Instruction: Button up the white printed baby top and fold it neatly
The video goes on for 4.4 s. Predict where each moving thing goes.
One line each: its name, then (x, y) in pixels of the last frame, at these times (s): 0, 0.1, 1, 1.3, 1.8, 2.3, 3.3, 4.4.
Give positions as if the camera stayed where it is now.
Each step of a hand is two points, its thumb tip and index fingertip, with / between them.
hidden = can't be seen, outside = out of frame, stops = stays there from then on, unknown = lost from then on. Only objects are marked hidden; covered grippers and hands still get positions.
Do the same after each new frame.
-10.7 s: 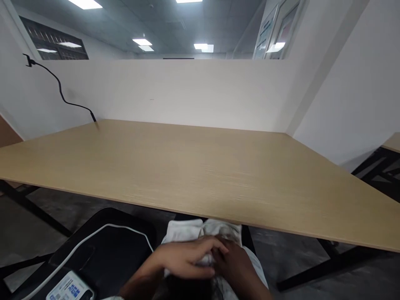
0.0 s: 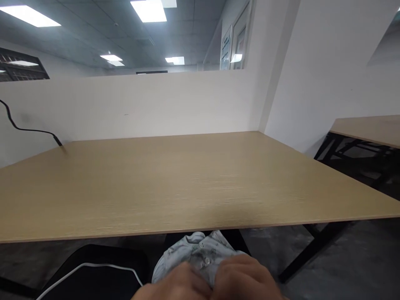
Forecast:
white printed baby top: hidden (203, 253) (206, 261) (208, 284) (208, 277) (208, 265) (206, 262) (206, 259)

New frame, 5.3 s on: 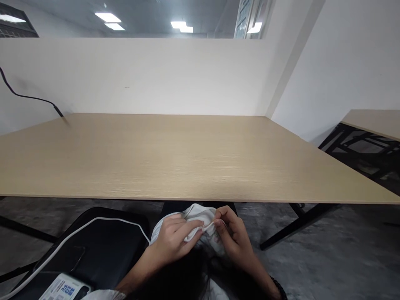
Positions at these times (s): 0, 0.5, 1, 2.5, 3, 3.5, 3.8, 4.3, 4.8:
white printed baby top: (201, 223) (205, 232) (201, 233) (206, 174) (199, 175) (202, 171) stops
left hand: (199, 229)/(202, 227) (196, 242)/(199, 236) (175, 223)/(180, 221) (179, 133)/(167, 132) (195, 150)/(191, 143) (195, 159)/(198, 158) (192, 161)/(191, 161) (195, 155)/(194, 155) (195, 152)/(197, 152)
right hand: (215, 222)/(215, 224) (230, 237)/(229, 249) (233, 226)/(225, 226) (234, 129)/(240, 135) unknown

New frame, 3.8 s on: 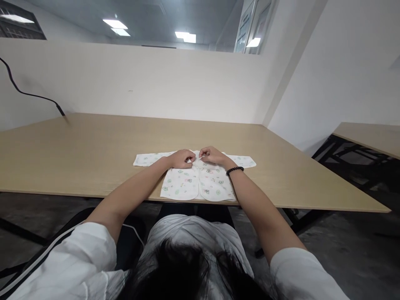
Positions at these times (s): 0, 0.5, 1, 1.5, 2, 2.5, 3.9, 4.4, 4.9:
left hand: (190, 165)/(190, 164) (194, 159)/(193, 159) (194, 156)/(195, 156) (196, 157)/(194, 158) (196, 159)/(197, 160) (197, 159)/(198, 161) (197, 157)/(193, 161) (194, 158)/(189, 161) (194, 159)/(196, 158)

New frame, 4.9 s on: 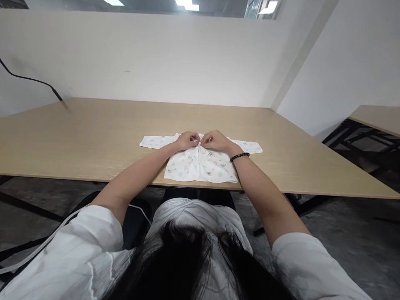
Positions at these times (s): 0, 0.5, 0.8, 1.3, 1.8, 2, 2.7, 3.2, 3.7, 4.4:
left hand: (198, 144)/(199, 144) (198, 146)/(198, 146) (196, 150)/(197, 149) (197, 154)/(196, 153) stops

